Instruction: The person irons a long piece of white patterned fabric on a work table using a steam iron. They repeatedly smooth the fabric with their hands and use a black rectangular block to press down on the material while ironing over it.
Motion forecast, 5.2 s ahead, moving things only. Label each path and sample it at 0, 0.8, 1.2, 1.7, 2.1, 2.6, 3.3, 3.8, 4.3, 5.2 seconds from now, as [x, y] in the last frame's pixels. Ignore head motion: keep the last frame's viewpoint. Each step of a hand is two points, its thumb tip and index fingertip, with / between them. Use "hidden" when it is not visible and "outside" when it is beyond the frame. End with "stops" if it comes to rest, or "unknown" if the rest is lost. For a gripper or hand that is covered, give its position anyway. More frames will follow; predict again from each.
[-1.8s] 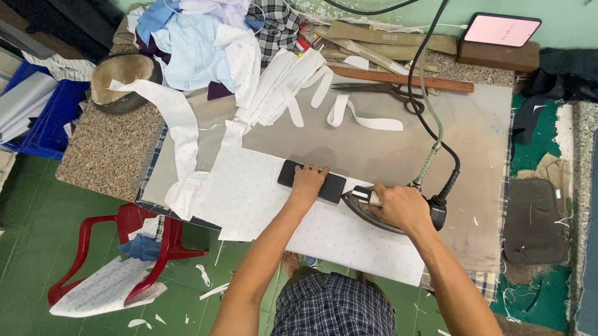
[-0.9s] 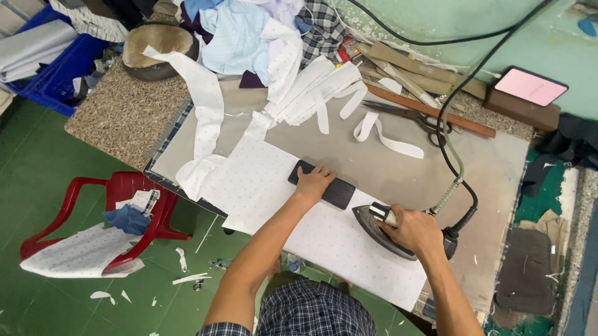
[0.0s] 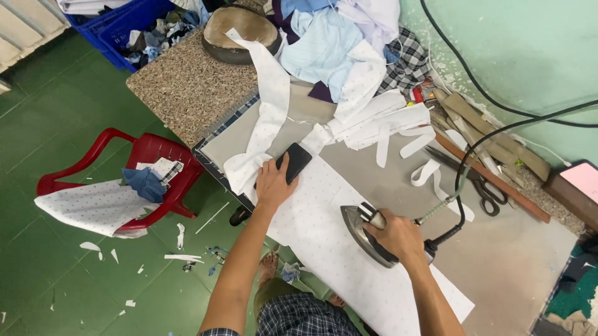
steam iron: [381, 235] [351, 200] [353, 199] [352, 205] [350, 204] [351, 203] [352, 200] [345, 196] [347, 198] [348, 204]
black rectangular block: [286, 168] [281, 171] [358, 273] [394, 260] [392, 246] [390, 240] [396, 256] [394, 258] [397, 260] [400, 263]
left hand: [297, 177]/[287, 154] [296, 179]/[285, 158] [367, 290]/[369, 263] [416, 290]/[427, 268] [281, 278]/[273, 264] [281, 280]/[274, 265] [416, 281]/[426, 259] [417, 280]/[426, 260] unknown
right hand: [365, 228]/[378, 217] [336, 182]/[344, 170] [333, 181]/[350, 182] [334, 186]/[351, 188] [333, 186]/[349, 189] [333, 186]/[351, 187] [339, 187]/[352, 183] [332, 183]/[346, 178] [334, 185]/[347, 178] [337, 189]/[350, 186]

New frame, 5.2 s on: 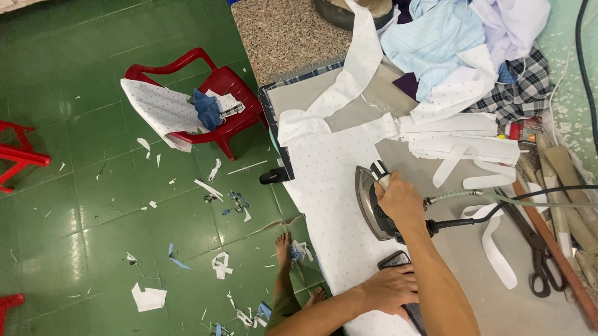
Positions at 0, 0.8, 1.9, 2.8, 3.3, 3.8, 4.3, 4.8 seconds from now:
steam iron: [381, 203] [382, 205] [383, 206] [387, 203] [395, 215] outside outside outside
black rectangular block: [406, 289] [406, 291] [404, 287] [332, 232] [340, 171] [400, 261] [418, 303] [416, 285]
left hand: [407, 322]/[430, 300] [409, 324]/[428, 302] [408, 324]/[425, 303] [339, 257]/[349, 233] [339, 191]/[360, 174] [384, 277]/[416, 277] [403, 321]/[434, 323] [399, 295]/[427, 300]
right hand: [378, 183]/[393, 187] [377, 184]/[392, 187] [377, 184]/[392, 188] [379, 180]/[392, 188] [393, 189]/[403, 202] outside outside outside

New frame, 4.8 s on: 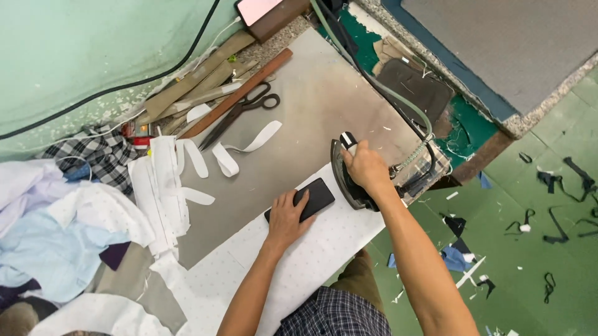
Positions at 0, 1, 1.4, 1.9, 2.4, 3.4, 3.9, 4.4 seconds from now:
steam iron: [360, 174] [355, 182] stops
right hand: [341, 153]/[359, 155] [343, 160]/[360, 166] [342, 160]/[359, 166] [340, 161]/[359, 167] [338, 162]/[357, 168] [359, 215]/[372, 181] [340, 161]/[359, 166] [340, 160]/[359, 167]

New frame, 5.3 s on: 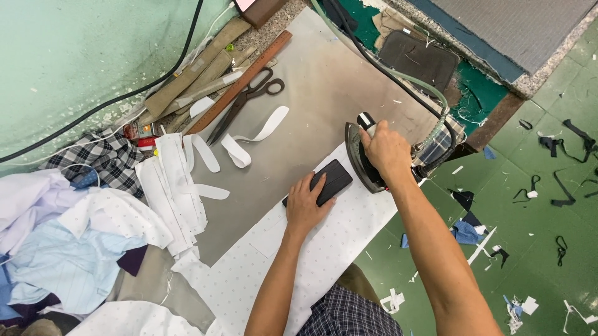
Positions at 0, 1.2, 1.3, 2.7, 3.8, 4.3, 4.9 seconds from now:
steam iron: [376, 157] [398, 112] [408, 95] [367, 144] [358, 163] [359, 164] [357, 170]
black rectangular block: [318, 188] [340, 166] [355, 156] [253, 271] [243, 279] stops
left hand: [334, 199]/[325, 175] [361, 169]/[345, 152] [375, 151]/[354, 139] [261, 256]/[235, 269] [317, 216]/[288, 214] [316, 216]/[288, 215] [306, 234]/[280, 231]
right hand: [359, 132]/[379, 138] [379, 106]/[397, 100] [387, 86]/[403, 78] [357, 147]/[362, 133] [354, 168]/[347, 162] [359, 173]/[349, 163] [350, 164]/[345, 160]

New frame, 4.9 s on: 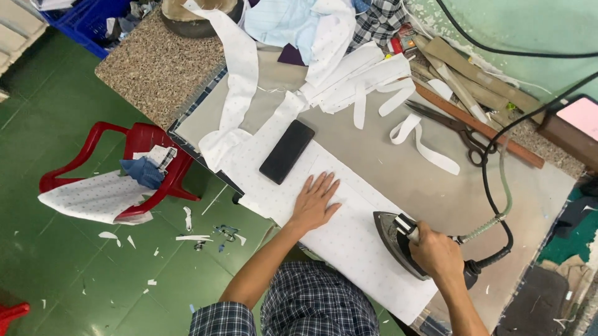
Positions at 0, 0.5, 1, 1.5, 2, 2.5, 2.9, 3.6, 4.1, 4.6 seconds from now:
steam iron: [417, 247] [374, 216] [359, 205] [359, 205] [359, 204] [360, 204] [363, 199] [430, 249] [505, 260] [510, 265]
black rectangular block: [287, 151] [287, 151] [287, 151] [287, 151] [287, 151] [287, 150] [292, 149] [350, 191] [417, 243] [429, 257]
left hand: [340, 204]/[338, 180] [317, 200]/[312, 177] [317, 198]/[309, 174] [317, 199]/[309, 174] [317, 199]/[309, 174] [300, 168]/[288, 144] [299, 162]/[287, 138] [347, 207]/[373, 189] [419, 263]/[443, 247] [437, 279]/[459, 260]
right hand: [420, 240]/[420, 235] [366, 215]/[377, 202] [354, 202]/[361, 189] [355, 201]/[360, 189] [355, 202]/[361, 188] [354, 201]/[361, 191] [342, 196]/[356, 184] [429, 247]/[430, 233] [499, 246]/[515, 238] [510, 260]/[529, 239]

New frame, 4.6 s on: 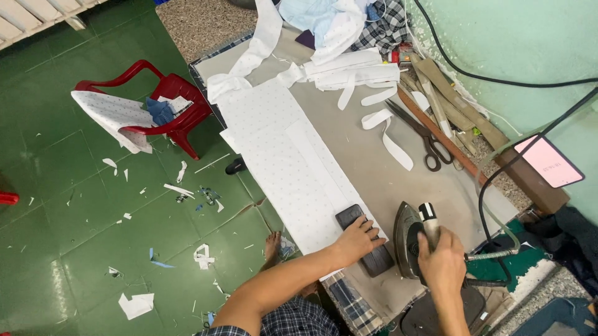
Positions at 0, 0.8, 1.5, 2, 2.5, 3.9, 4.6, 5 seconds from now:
steam iron: [420, 245] [360, 189] [305, 143] [317, 158] [313, 152] [293, 116] stops
black rectangular block: [364, 240] [359, 251] [362, 243] [364, 239] [350, 223] [357, 227] [340, 203] [336, 197]
left hand: [359, 252]/[385, 241] [370, 264]/[375, 260] unknown
right hand: [420, 238]/[443, 227] [353, 175]/[365, 166] [295, 129]/[312, 132] [308, 142]/[322, 141] [304, 141]/[321, 143] [284, 104]/[301, 104] [280, 111]/[296, 111] [278, 108]/[296, 104]

